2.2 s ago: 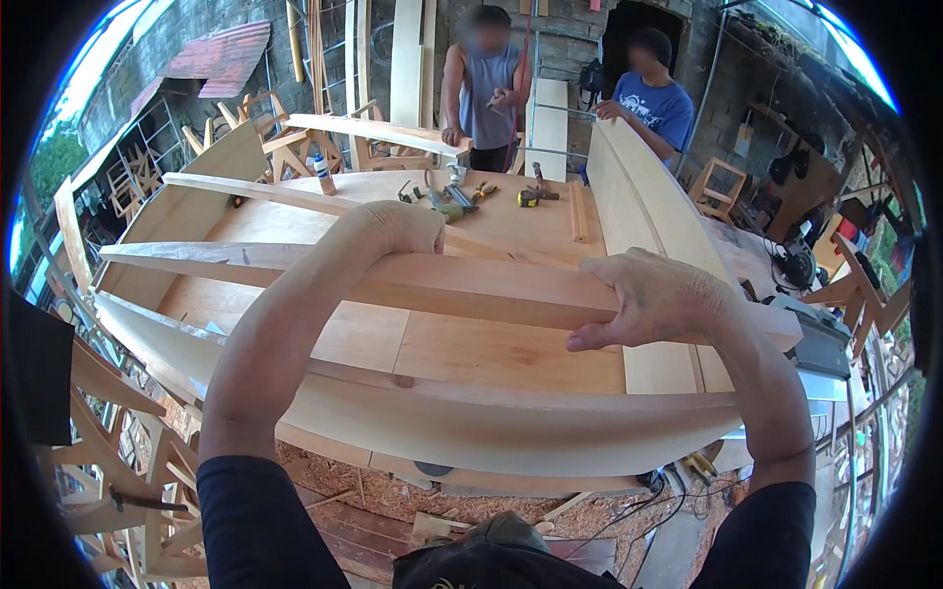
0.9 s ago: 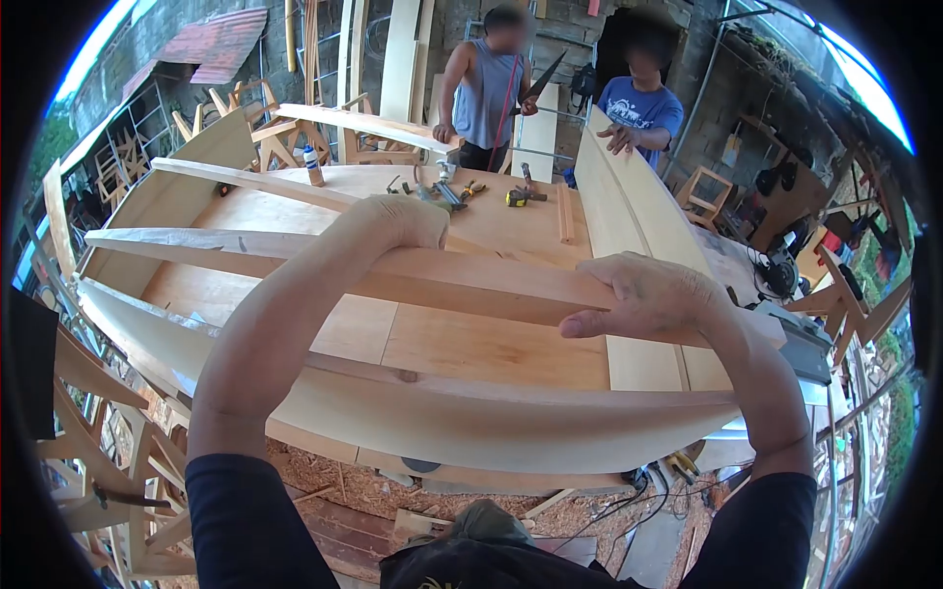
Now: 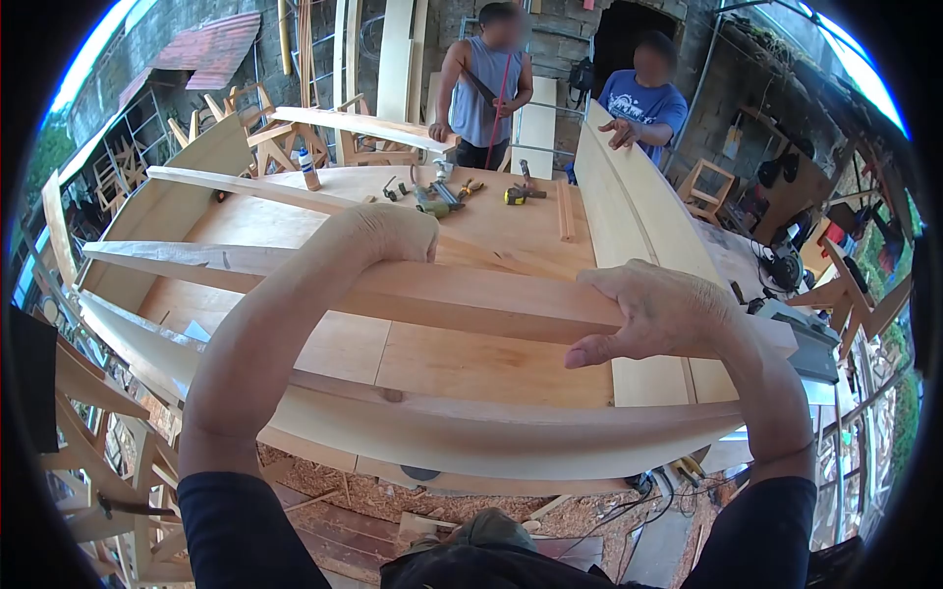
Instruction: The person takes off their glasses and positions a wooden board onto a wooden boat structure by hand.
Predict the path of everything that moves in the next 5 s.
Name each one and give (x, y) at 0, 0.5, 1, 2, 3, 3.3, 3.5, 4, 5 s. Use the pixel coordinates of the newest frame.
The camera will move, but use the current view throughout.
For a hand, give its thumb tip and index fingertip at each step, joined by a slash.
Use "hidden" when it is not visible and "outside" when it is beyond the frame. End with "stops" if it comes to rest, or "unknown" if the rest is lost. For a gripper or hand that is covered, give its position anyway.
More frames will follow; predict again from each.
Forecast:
right hand: (567, 367)/(603, 318) (560, 357)/(586, 327) (558, 365)/(598, 320) (552, 354)/(598, 320) (552, 356)/(592, 319) (553, 356)/(597, 321) (553, 355)/(599, 321) (554, 355)/(598, 319) (555, 355)/(590, 320)

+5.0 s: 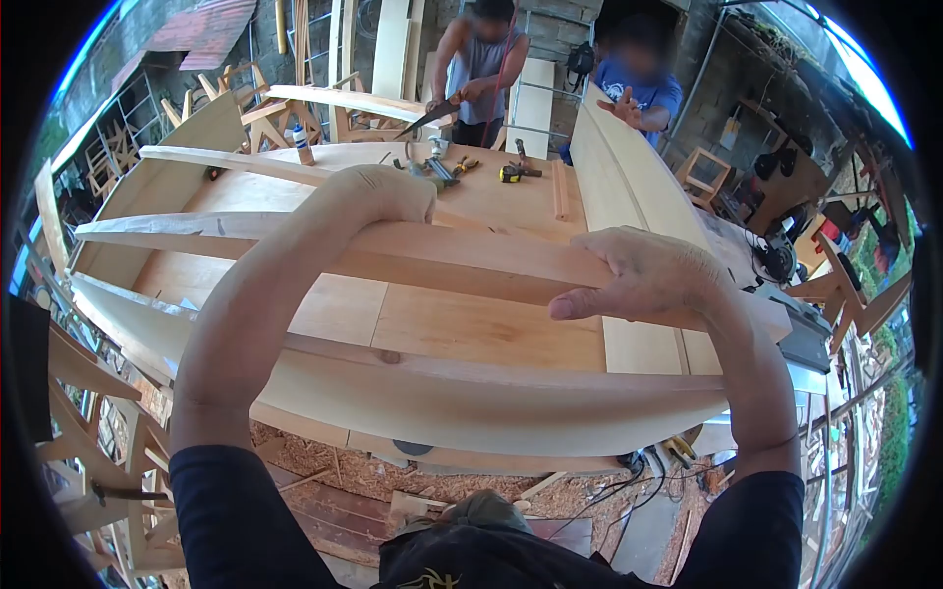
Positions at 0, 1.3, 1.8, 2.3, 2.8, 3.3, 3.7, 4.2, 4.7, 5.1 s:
right hand: (556, 317)/(588, 288) (587, 212)/(620, 218) (572, 325)/(583, 291) (568, 325)/(575, 290) (567, 327)/(575, 292) (563, 326)/(573, 293) (566, 326)/(576, 292) (567, 327)/(572, 293) (565, 325)/(570, 290) (559, 323)/(565, 282)

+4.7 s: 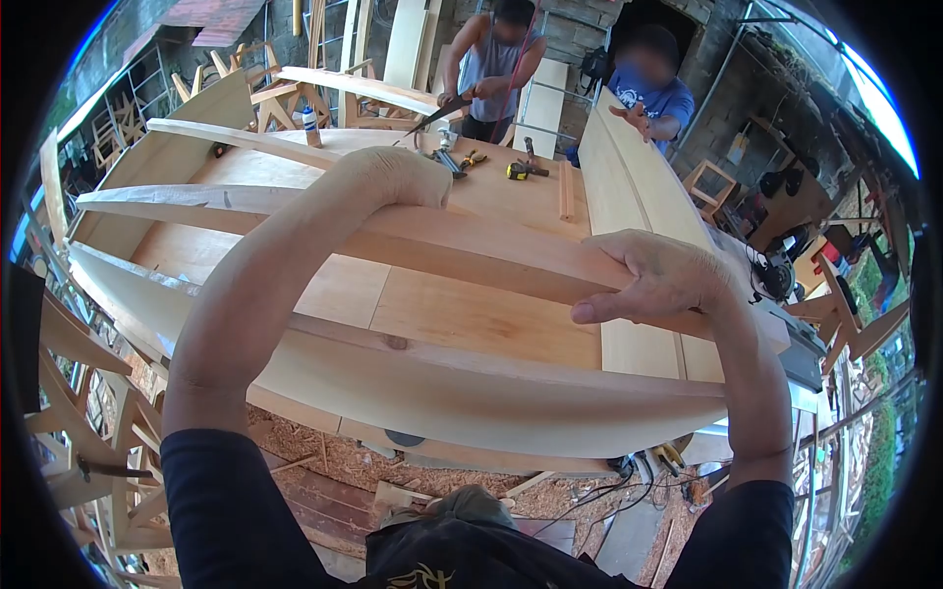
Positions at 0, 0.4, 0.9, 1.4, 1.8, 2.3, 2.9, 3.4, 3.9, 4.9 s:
right hand: (577, 321)/(580, 288) (570, 319)/(575, 280) (565, 323)/(582, 270) (565, 319)/(600, 294) (566, 301)/(583, 281) (567, 303)/(592, 291) (566, 298)/(600, 300) (561, 301)/(582, 291) (564, 301)/(578, 289) (565, 302)/(586, 296)

